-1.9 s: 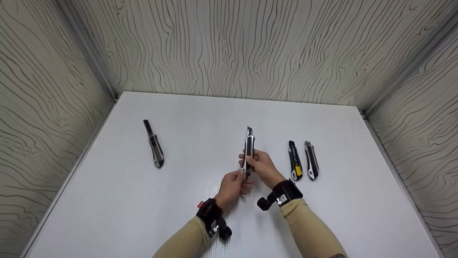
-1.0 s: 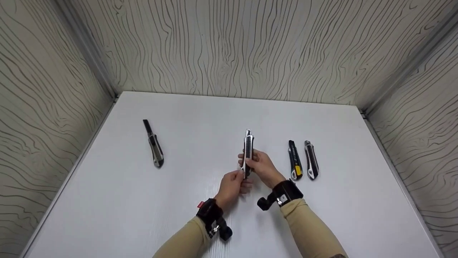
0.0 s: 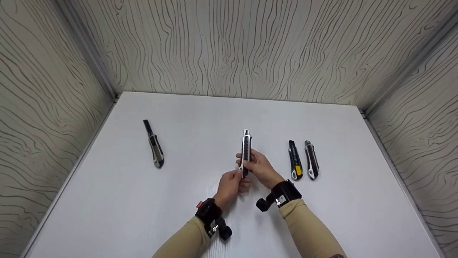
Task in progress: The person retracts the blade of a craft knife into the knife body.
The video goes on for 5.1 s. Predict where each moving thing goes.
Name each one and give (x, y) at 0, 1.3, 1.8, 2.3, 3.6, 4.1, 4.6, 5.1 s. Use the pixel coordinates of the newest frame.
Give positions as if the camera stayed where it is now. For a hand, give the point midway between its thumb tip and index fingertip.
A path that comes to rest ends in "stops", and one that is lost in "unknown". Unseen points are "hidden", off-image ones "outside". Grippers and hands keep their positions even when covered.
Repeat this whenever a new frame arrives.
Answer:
silver and black craft knife: (245, 153) (265, 156) (283, 157) (283, 160) (277, 163) stops
left hand: (250, 179) (267, 181) (280, 186) (274, 186) (263, 182) (255, 176) (210, 158) (174, 159)
right hand: (248, 162) (263, 166) (278, 168) (280, 169) (282, 172) (284, 164) (258, 160) (231, 164)

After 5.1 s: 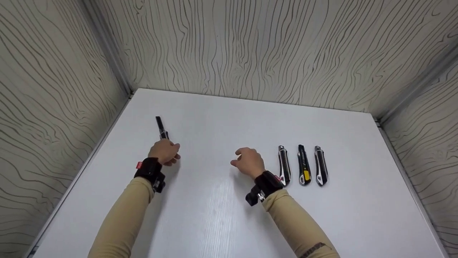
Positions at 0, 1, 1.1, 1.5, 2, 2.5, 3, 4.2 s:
silver and black craft knife: (165, 139) (166, 140) (166, 140) (166, 138) (175, 135) (203, 138) (233, 146) (257, 159)
left hand: (183, 156) (175, 160) (175, 160) (174, 158) (184, 155) (208, 159) (237, 166) (259, 178)
right hand: (239, 164) (234, 169) (235, 169) (238, 169) (243, 169) (252, 169) (260, 166) (263, 159)

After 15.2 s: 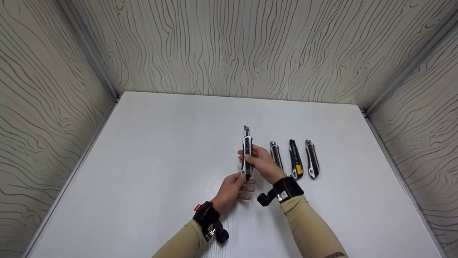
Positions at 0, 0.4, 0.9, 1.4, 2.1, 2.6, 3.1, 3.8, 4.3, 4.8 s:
right hand: (250, 158) (249, 158) (249, 160) (249, 160) (249, 161) (249, 161) (249, 162) (247, 164) (249, 167) (259, 166)

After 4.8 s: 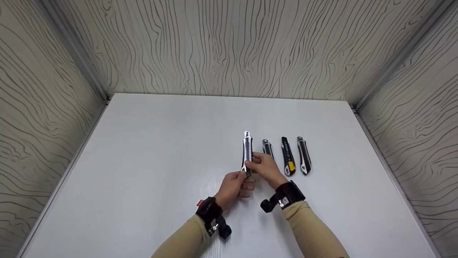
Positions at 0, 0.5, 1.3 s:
left hand: (255, 181) (253, 185) (241, 181)

